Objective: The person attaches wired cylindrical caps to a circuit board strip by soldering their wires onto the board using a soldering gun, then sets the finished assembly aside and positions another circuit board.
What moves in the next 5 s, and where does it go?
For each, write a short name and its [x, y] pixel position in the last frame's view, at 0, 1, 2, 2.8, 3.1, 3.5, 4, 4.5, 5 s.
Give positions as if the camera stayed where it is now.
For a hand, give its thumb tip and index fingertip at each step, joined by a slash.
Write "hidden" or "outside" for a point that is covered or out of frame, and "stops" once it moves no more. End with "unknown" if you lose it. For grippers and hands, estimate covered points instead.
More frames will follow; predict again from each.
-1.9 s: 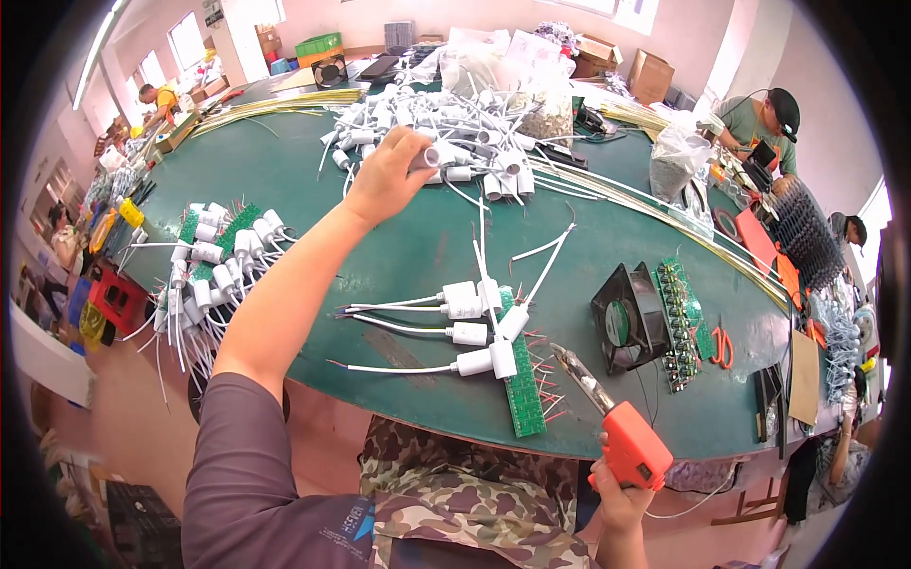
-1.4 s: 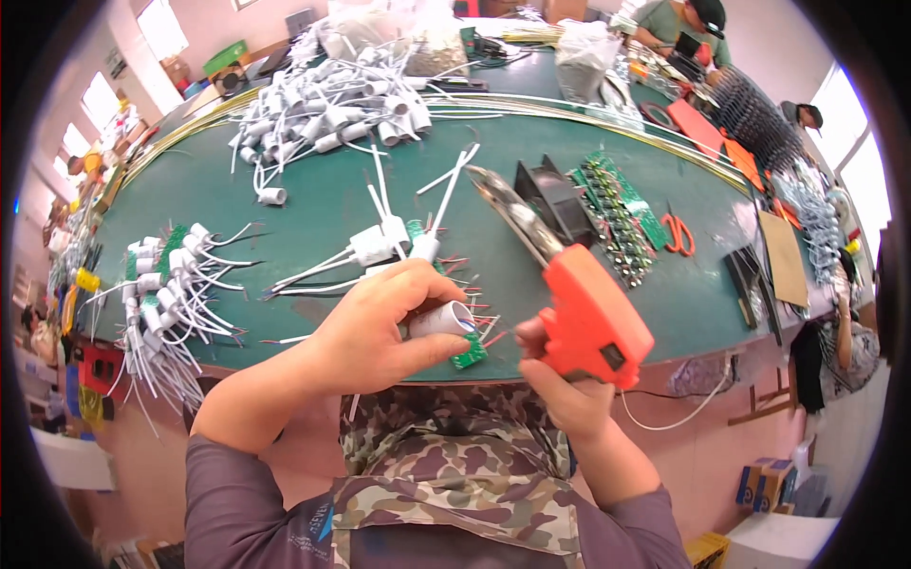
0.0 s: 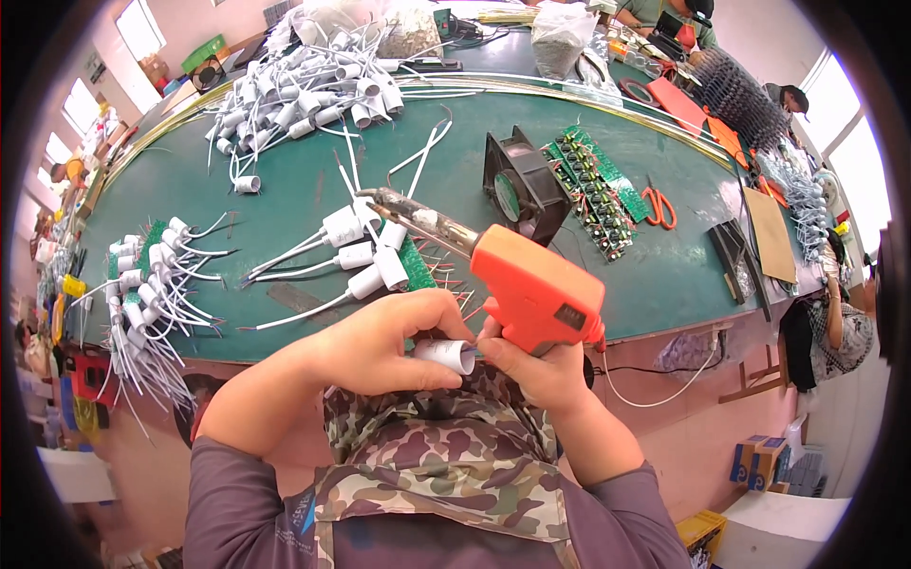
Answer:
orange soldering gun: [518, 270] [576, 279] [583, 327] [558, 345] [537, 354] [536, 358] [555, 351] stops
white wired cylindrical cap: [446, 356] [376, 297] hidden [390, 317] [390, 317] [390, 316] [391, 315] [390, 315] hidden
left hand: [451, 381]/[459, 342] [382, 315]/[388, 283] [402, 328]/[401, 313] [403, 327]/[407, 310] [404, 328]/[407, 311] [402, 327]/[404, 314] [403, 327]/[404, 313] [404, 328]/[405, 314] [407, 320]/[401, 315]
right hand: [484, 347]/[489, 300] [511, 356]/[529, 305] [536, 382]/[552, 363] [538, 404]/[541, 353] [531, 398]/[524, 367] [533, 403]/[526, 374] [537, 400]/[535, 367] [540, 400]/[540, 362] [538, 398]/[538, 359]

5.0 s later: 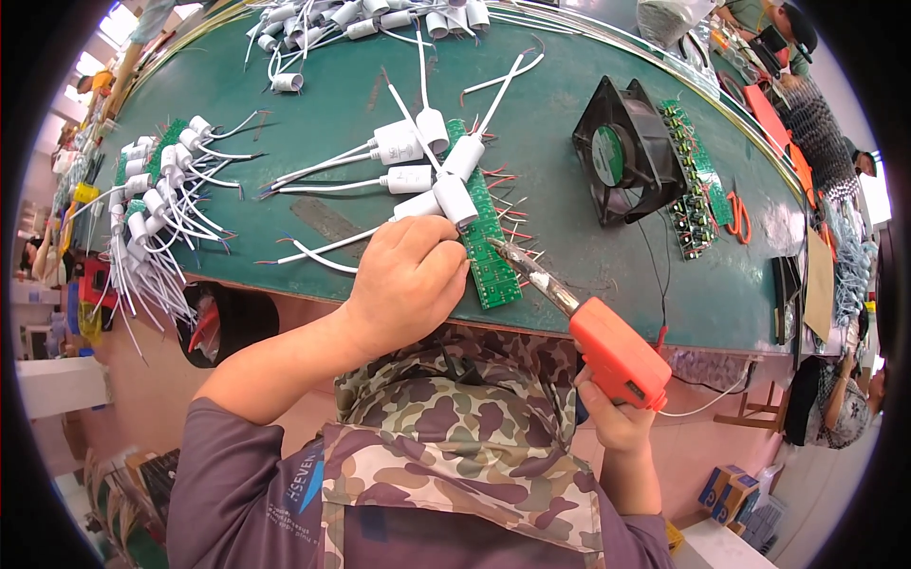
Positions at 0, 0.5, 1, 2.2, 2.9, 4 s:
orange soldering gun: [606, 337] [593, 343] [588, 349] [636, 342] [637, 329] [618, 223]
white wired cylindrical cap: [288, 83] [288, 83] [288, 83] [288, 83] [292, 88] [517, 294]
left hand: [458, 266]/[454, 260] [456, 261]/[453, 255] [458, 261]/[454, 254] [431, 272]/[444, 242] [288, 95]/[306, 72] [518, 310]/[541, 256]
right hand: [580, 386]/[592, 344] [573, 388]/[579, 360] [569, 393]/[588, 351] [599, 386]/[617, 349] [602, 374]/[619, 339] [538, 302]/[583, 247]

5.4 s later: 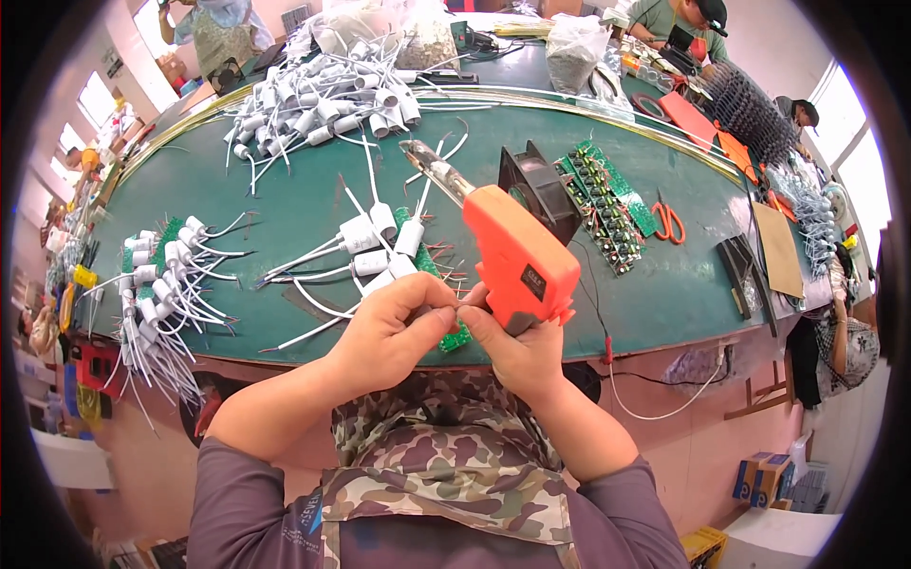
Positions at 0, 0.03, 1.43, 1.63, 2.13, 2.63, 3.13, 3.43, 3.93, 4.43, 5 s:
orange soldering gun: [505, 235] [502, 236] [606, 322] [590, 338] [556, 382] [551, 387] [575, 379] [569, 377] [568, 375] [566, 376] [553, 385]
white wired cylindrical cap: [421, 313] [421, 314] [399, 323] [404, 323] hidden hidden hidden hidden [405, 325] [404, 326] hidden
left hand: [447, 316]/[450, 315] [446, 317]/[451, 315] [418, 338]/[419, 328] stops
right hand: [464, 314]/[481, 267] [463, 316]/[479, 269] [557, 398]/[560, 358] [553, 408]/[559, 356] [542, 432]/[539, 398] [541, 435]/[539, 398] [554, 429]/[550, 393] [552, 428]/[548, 388] [549, 425]/[548, 384] [549, 426]/[549, 387] [542, 432]/[538, 401]

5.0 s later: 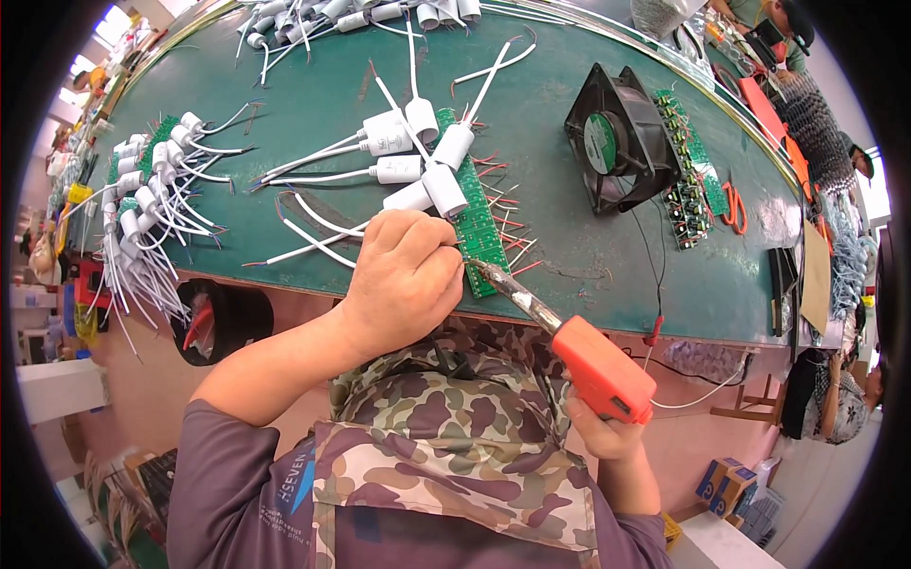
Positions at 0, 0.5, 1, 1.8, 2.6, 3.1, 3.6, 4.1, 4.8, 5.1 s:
orange soldering gun: [591, 356] [590, 359] [621, 354] [627, 351] [686, 353] [670, 331] [704, 291] [666, 154] [600, 163] [595, 178]
white wired cylindrical cap: hidden hidden hidden [426, 261] [471, 229] stops
white wired cylindrical cap: [352, 21] [352, 21] [352, 21] [352, 21] [352, 21] [359, 27] outside [526, 221] [476, 257] [487, 260]
right hand: [567, 406]/[571, 370] [568, 408]/[573, 374] [589, 404]/[598, 364] [591, 403]/[601, 364] [633, 401]/[661, 352] [622, 376]/[654, 332] [668, 347]/[656, 310] [571, 233]/[614, 179] [536, 255]/[550, 211] [528, 259]/[553, 209]

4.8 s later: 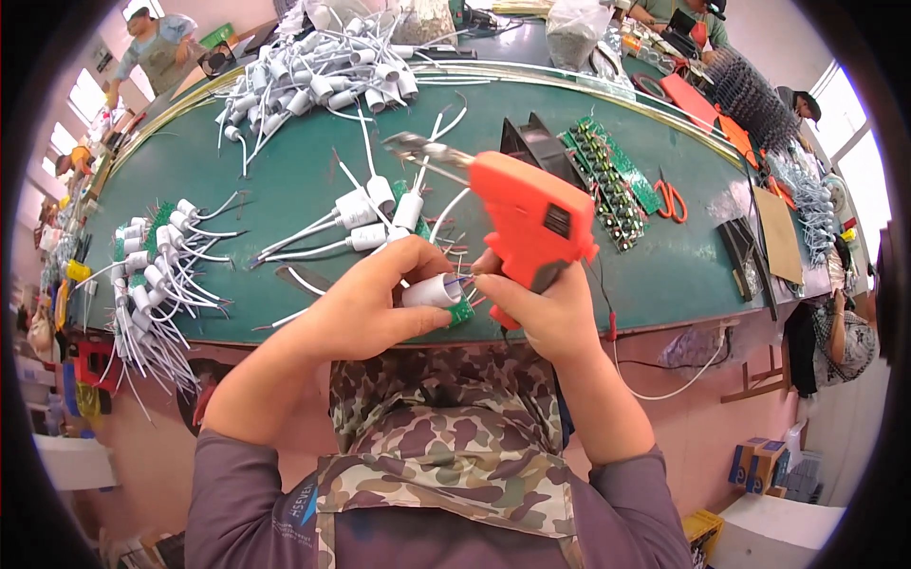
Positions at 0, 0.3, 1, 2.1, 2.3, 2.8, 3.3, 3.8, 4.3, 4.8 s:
orange soldering gun: [518, 199] [515, 213] [510, 217] [591, 356] [573, 375] [560, 385] [565, 385] [553, 394] [588, 379] [580, 383]
white wired cylindrical cap: [433, 293] [440, 294] [434, 303] [413, 323] stops
left hand: [439, 323]/[446, 279] [452, 318]/[459, 274] [443, 286]/[445, 282] [425, 338]/[433, 322] [424, 337]/[429, 322] [423, 338]/[429, 321] [423, 337]/[428, 322] [423, 336]/[426, 325] [427, 335]/[428, 326] [427, 336]/[432, 319]
right hand: [481, 284]/[487, 247] [474, 288]/[487, 245] [470, 284]/[481, 245] [569, 414]/[574, 359] [553, 421]/[551, 395] [548, 425]/[556, 378] [551, 423]/[557, 384] [552, 422]/[546, 399] [566, 419]/[567, 394] [562, 426]/[565, 389]

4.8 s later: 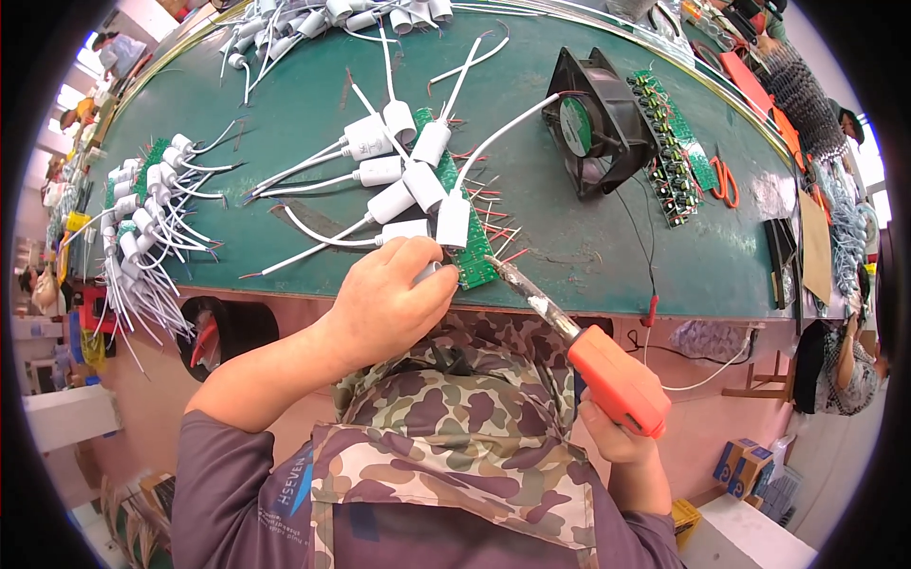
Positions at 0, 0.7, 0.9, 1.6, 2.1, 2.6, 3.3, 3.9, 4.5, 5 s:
orange soldering gun: [606, 366] [595, 369] [589, 371] [581, 373] [599, 373] [613, 368] [617, 368] [675, 363] [703, 354] [777, 372]
green circuit board strip: [464, 208] [464, 208] [464, 208] [464, 208] [464, 208] [464, 208] [464, 208] [464, 208] [400, 213] [245, 20]
white wired cylindrical cap: [406, 232] [406, 232] [406, 232] [406, 232] [406, 232] [406, 232] [406, 232] [381, 232] [358, 233] hidden
white wired cylindrical cap: [453, 222] [453, 222] [453, 222] [453, 222] [453, 222] [453, 222] [453, 222] [453, 222] [404, 216] hidden
white wired cylindrical cap: [427, 272] [430, 270] [428, 271] hidden hidden hidden hidden [418, 284] [375, 279] [244, 64]
left hand: [442, 292]/[449, 273] [447, 285]/[445, 279] [445, 285]/[443, 279] [447, 281]/[445, 277] [448, 282]/[446, 277] [450, 282]/[448, 276] [448, 285]/[444, 278] [452, 239]/[468, 197] [381, 208]/[432, 191] [277, 93]/[283, 25]
right hand: [579, 409]/[591, 371] [570, 413]/[588, 371] [567, 412]/[583, 372] [566, 406]/[579, 373] [577, 408]/[586, 380] [581, 410]/[595, 376] [585, 408]/[597, 376] [620, 407]/[645, 359] [656, 395]/[681, 348] [725, 383]/[770, 354]

